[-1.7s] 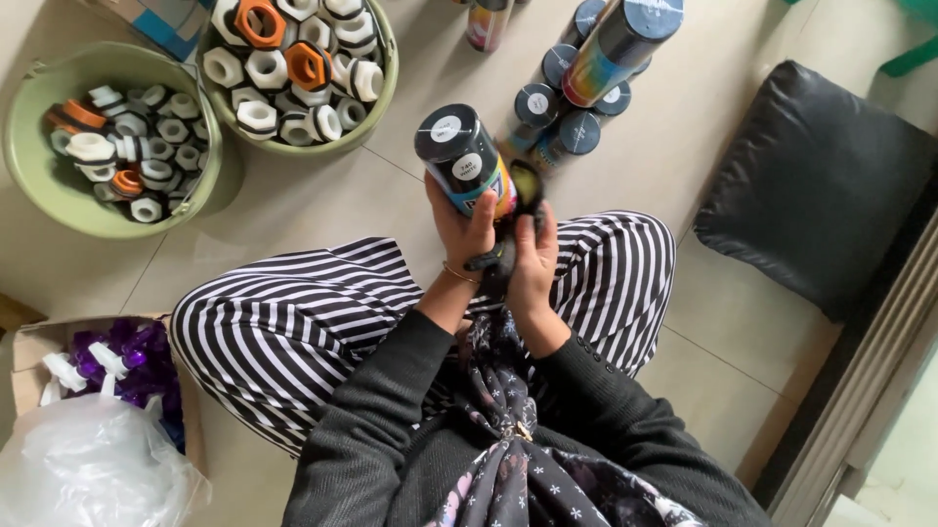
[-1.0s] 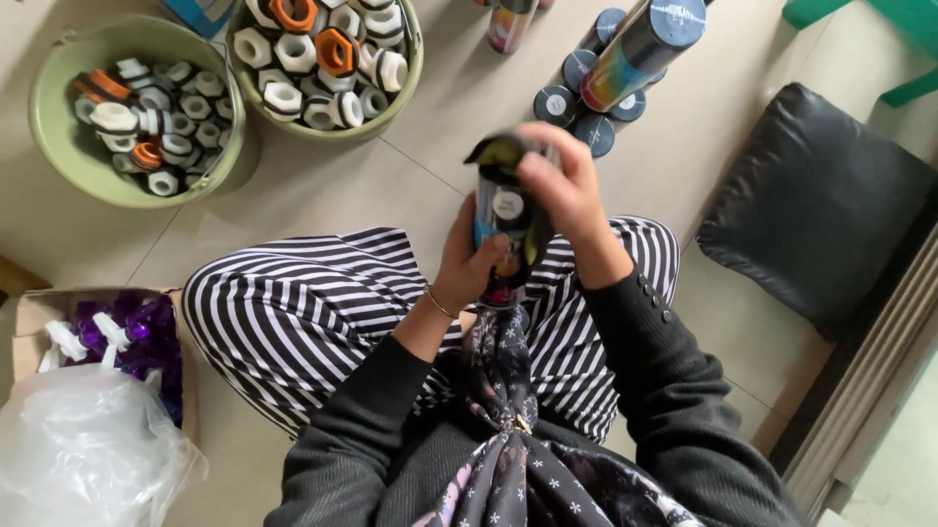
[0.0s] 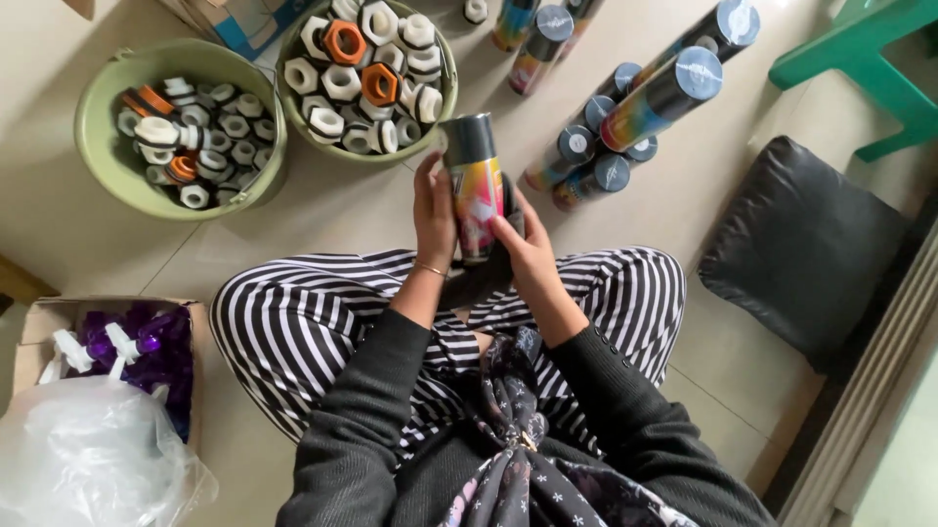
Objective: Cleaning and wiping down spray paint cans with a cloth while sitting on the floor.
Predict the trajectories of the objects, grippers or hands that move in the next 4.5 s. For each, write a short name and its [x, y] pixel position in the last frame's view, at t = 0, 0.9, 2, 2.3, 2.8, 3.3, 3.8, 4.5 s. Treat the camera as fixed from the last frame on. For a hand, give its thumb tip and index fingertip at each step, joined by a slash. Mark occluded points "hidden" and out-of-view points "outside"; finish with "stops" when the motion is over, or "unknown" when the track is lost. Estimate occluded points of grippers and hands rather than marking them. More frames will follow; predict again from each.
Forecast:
left hand: [443, 174]/[439, 155] [491, 243]/[546, 209] [533, 124]/[533, 116] [509, 124]/[496, 105] [539, 126]/[535, 126] [563, 172]/[552, 132] [566, 177]/[549, 131] [552, 171]/[502, 104]
right hand: [492, 217]/[510, 182] [512, 397]/[496, 372] [575, 132]/[581, 102] [532, 185]/[554, 148] [559, 145]/[574, 96] [621, 122]/[591, 112] [625, 110]/[581, 103] [509, 189]/[516, 150]

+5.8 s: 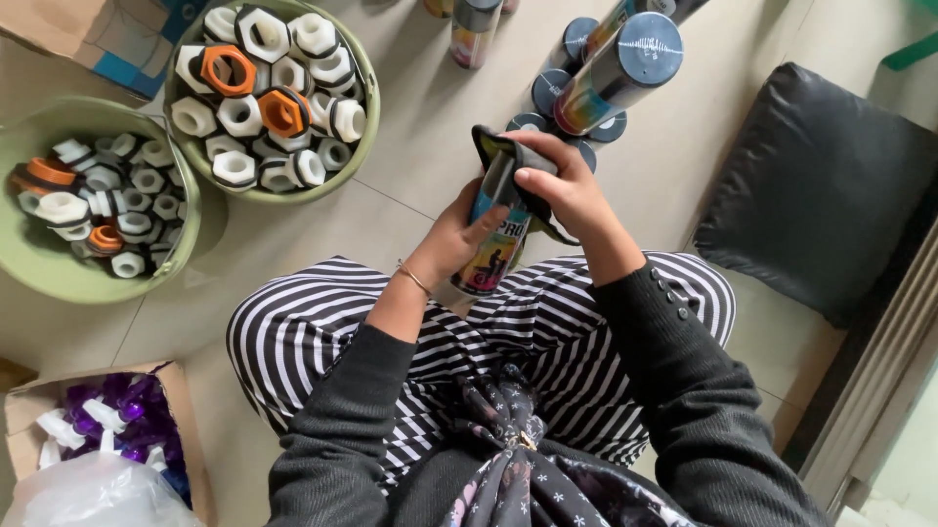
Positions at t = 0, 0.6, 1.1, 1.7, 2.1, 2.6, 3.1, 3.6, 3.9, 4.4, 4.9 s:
left hand: [513, 208]/[499, 175] [482, 184]/[447, 142] [421, 163]/[412, 130] [493, 186]/[459, 139] [466, 129]/[448, 84] [503, 114]/[472, 55] [518, 123]/[494, 63] [488, 35]/outside [498, 18]/outside [481, 119]/[407, 30] [532, 218]/[454, 137]
right hand: [510, 186]/[503, 140] [492, 167]/[520, 110] [472, 223]/[487, 158] [485, 209]/[514, 143] [509, 179]/[488, 162] [533, 170]/[525, 141] [546, 156]/[547, 131] [548, 157]/[536, 131] [545, 158]/[534, 132] [577, 153]/[569, 121] [512, 191]/[489, 162]

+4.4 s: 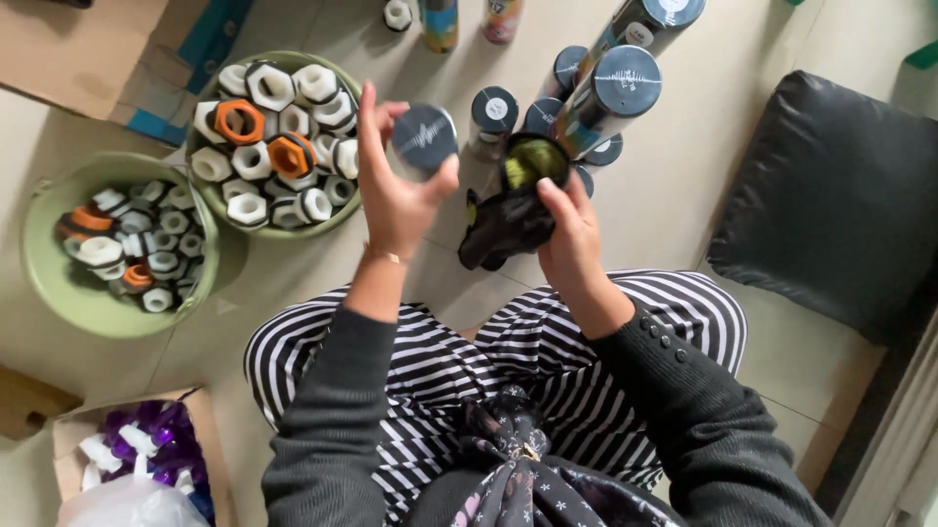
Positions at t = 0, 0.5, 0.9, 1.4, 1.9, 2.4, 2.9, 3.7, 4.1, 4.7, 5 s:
left hand: [450, 160]/[368, 87] [506, 251]/[421, 182] [479, 244]/[388, 169] [399, 197]/[382, 157] [434, 213]/[399, 180] [428, 218]/[438, 193] [444, 199]/[451, 184] [409, 202]/[434, 182] [432, 213]/[427, 178] [442, 226]/[430, 191] [450, 228]/[436, 195]
right hand: [546, 186]/[540, 154] [477, 232]/[452, 205] [498, 199]/[482, 202] [457, 247]/[458, 186] [440, 252]/[490, 167] [454, 234]/[423, 204] [499, 198]/[499, 153] [433, 277]/[414, 233] [479, 214]/[468, 179] [491, 207]/[472, 185] [453, 245]/[440, 203]

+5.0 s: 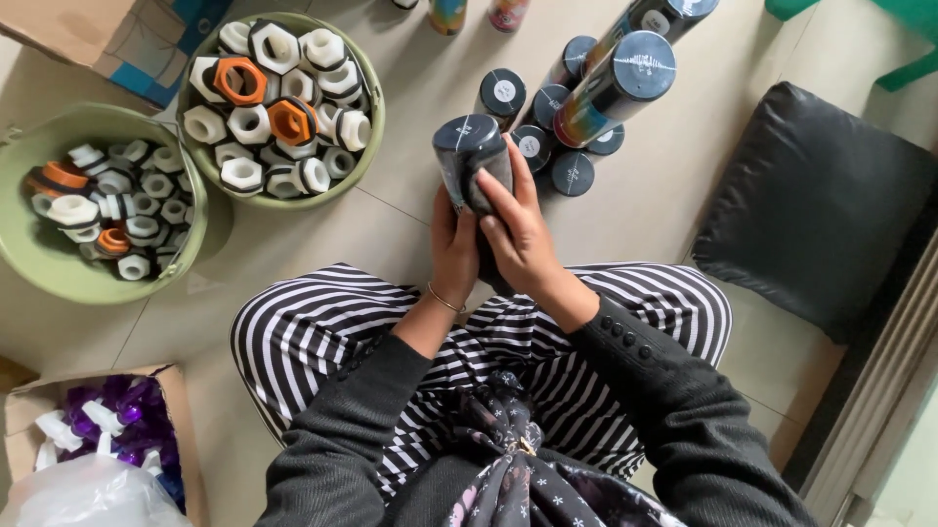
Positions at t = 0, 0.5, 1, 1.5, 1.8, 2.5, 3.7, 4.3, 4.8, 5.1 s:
left hand: [471, 206]/[459, 172] [456, 196]/[443, 165] [446, 175]/[426, 147] [461, 191]/[444, 153] [466, 193]/[440, 156] [386, 164]/[381, 140] [470, 201]/[455, 161] [427, 160]/[411, 137] [458, 187]/[436, 149] [454, 188]/[438, 150]
right hand: [481, 217]/[474, 172] [488, 214]/[504, 152] [451, 231]/[497, 138] [468, 237]/[505, 140] [456, 242]/[486, 149] [465, 258]/[480, 164] [506, 187]/[502, 131] [460, 257]/[480, 199] [494, 216]/[488, 181] [474, 235]/[458, 198]

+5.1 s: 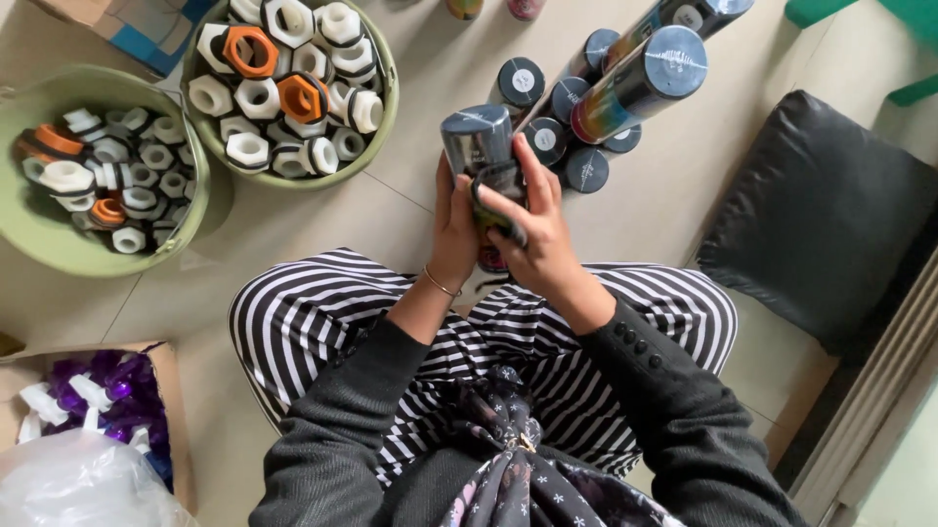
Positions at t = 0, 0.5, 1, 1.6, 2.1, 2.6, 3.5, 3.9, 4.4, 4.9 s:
left hand: [469, 175]/[453, 135] [463, 179]/[451, 135] [415, 160]/[407, 134] [451, 176]/[450, 141] [405, 164]/[402, 124] [432, 145]/[374, 117] [425, 140]/[453, 130] [422, 127]/[439, 114] [442, 166]/[440, 140] [435, 148]/[446, 130]
right hand: [486, 226]/[474, 187] [521, 189]/[490, 193] [480, 204]/[485, 225] [483, 203]/[481, 159] [496, 197]/[474, 206] [501, 207]/[488, 202] [528, 218]/[517, 233] [527, 204]/[531, 217] [473, 217]/[463, 172] [528, 177]/[487, 189]

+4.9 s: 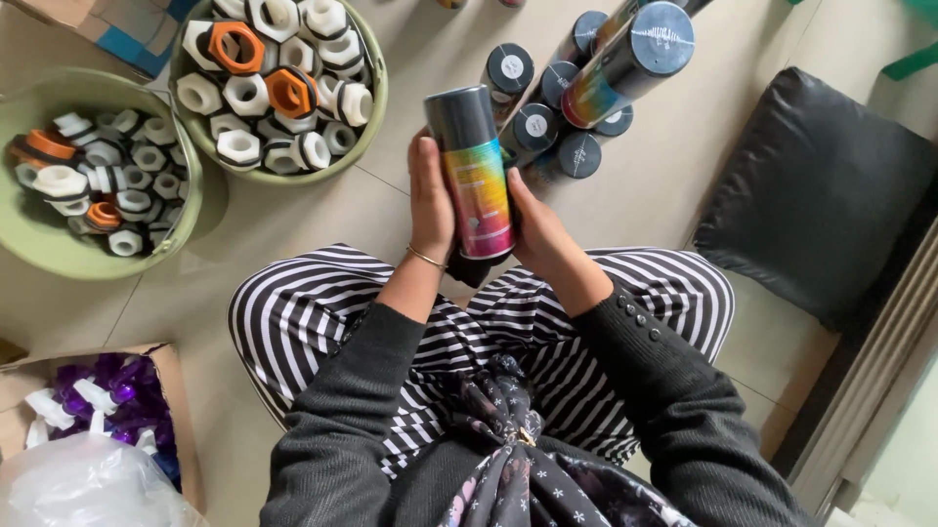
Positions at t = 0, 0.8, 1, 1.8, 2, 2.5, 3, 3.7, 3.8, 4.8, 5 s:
left hand: [424, 141]/[436, 122] [512, 176]/[500, 144] [514, 187]/[526, 186] [518, 186]/[528, 170] [517, 180]/[512, 168] [461, 148]/[465, 123] [507, 137]/[450, 88] [500, 150]/[474, 100] [499, 148]/[475, 100] outside outside
right hand: [520, 168]/[480, 181] [523, 173]/[555, 111] [547, 163]/[558, 116] [551, 153]/[546, 122] [556, 148]/[546, 120] [494, 182]/[486, 171] [503, 165]/[489, 181] [519, 157]/[513, 163] [520, 157]/[513, 163] [517, 105]/[529, 65] [501, 104]/[509, 59]

